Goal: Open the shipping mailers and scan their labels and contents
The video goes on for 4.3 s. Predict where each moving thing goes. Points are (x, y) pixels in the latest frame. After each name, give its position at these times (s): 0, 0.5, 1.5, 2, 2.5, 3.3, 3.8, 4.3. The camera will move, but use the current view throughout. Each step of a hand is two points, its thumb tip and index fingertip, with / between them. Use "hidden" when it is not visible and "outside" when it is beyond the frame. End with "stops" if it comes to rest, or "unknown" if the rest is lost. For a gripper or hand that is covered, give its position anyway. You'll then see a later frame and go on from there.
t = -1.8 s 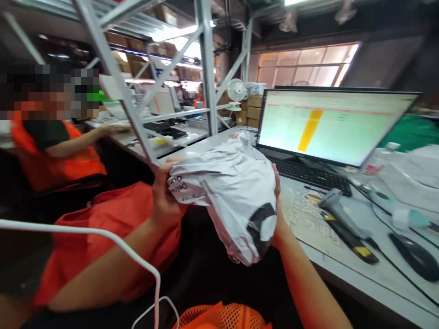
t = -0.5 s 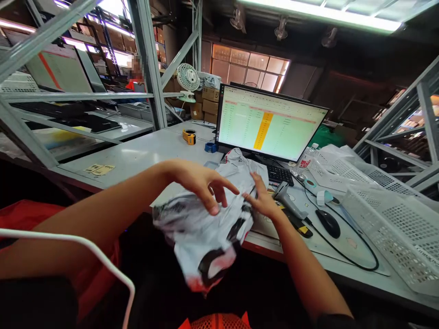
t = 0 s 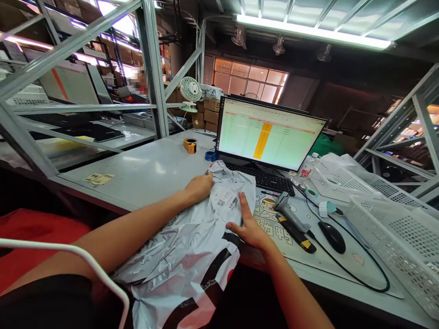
white plastic shipping mailer: (192, 249) (182, 248) (197, 251) (200, 269) (196, 269) (183, 247) (174, 233) (165, 221)
gray barcode scanner: (289, 212) (289, 212) (289, 212) (288, 209) (297, 193) (293, 200) hidden hidden
left hand: (212, 183)/(210, 182) (214, 188)/(205, 183) (223, 188)/(219, 190) (224, 188)/(219, 189) (224, 188)/(219, 188) (197, 178)/(194, 181) unknown
right hand: (225, 225)/(236, 194) (215, 229)/(223, 203) (216, 249)/(215, 222) (290, 213)/(298, 207) (297, 205)/(306, 211) (291, 207)/(295, 207) unknown

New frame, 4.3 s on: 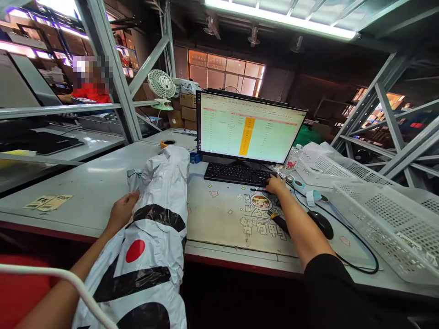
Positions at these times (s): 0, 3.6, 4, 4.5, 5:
white plastic shipping mailer: (147, 239) (198, 239) (205, 243) (199, 243) (198, 238)
black and yellow utility knife: (280, 222) (299, 228) (295, 239) (297, 245) (297, 245)
left hand: (138, 193)/(138, 202) (238, 276)/(238, 259) (217, 222)/(207, 216) (217, 222)/(215, 210) (216, 222)/(214, 211)
right hand: (266, 187)/(266, 183) (301, 234)/(297, 219) (300, 235)/(298, 225) unknown

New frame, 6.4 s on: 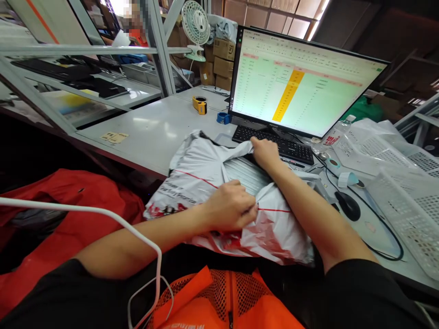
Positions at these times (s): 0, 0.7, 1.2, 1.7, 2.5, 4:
white plastic shipping mailer: (230, 201) (232, 189) (231, 188) (239, 191) (237, 195) (236, 201)
black and yellow utility knife: (322, 210) (322, 210) (311, 198) (195, 155) (321, 184) hidden
white product box: (244, 174) (244, 174) (244, 174) (244, 174) (244, 174) (230, 169)
left hand: (255, 204)/(243, 209) (227, 198)/(237, 182) (223, 195)/(235, 186) (226, 201)/(232, 193) (236, 203)/(238, 180) (205, 188)/(203, 184)
right hand: (256, 148)/(251, 146) (291, 129)/(293, 118) (319, 204)/(320, 195) (206, 156)/(206, 162) (323, 191)/(324, 176) (246, 141)/(246, 137)

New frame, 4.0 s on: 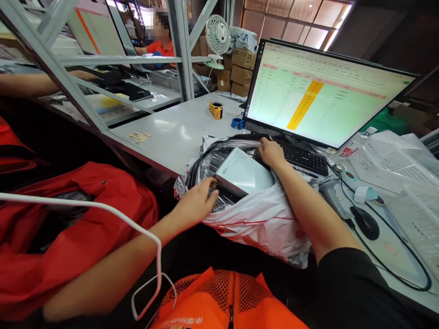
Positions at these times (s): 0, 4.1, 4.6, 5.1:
white product box: (244, 174) (249, 148) (259, 158) (274, 172)
left hand: (220, 191)/(217, 187) (234, 163)/(242, 164) unknown

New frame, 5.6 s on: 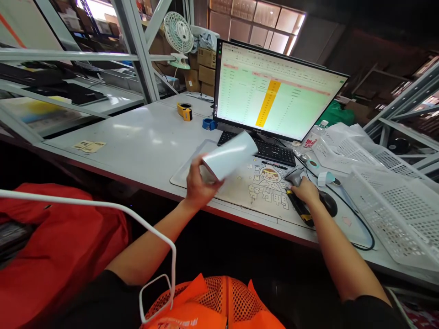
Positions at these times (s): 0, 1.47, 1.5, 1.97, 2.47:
gray barcode scanner: (296, 178) (297, 174) (297, 174) (297, 173) (305, 187)
white product box: (230, 156) (238, 161) (237, 160) (194, 146) (199, 150)
left hand: (223, 175)/(208, 155) (230, 183)/(221, 168) (228, 181)/(219, 167) (199, 165)/(191, 160) (199, 165)/(193, 160)
right hand: (291, 186)/(301, 181) (296, 184)/(298, 181) (296, 184)/(299, 181) (295, 174)/(302, 169) (267, 154)/(272, 153)

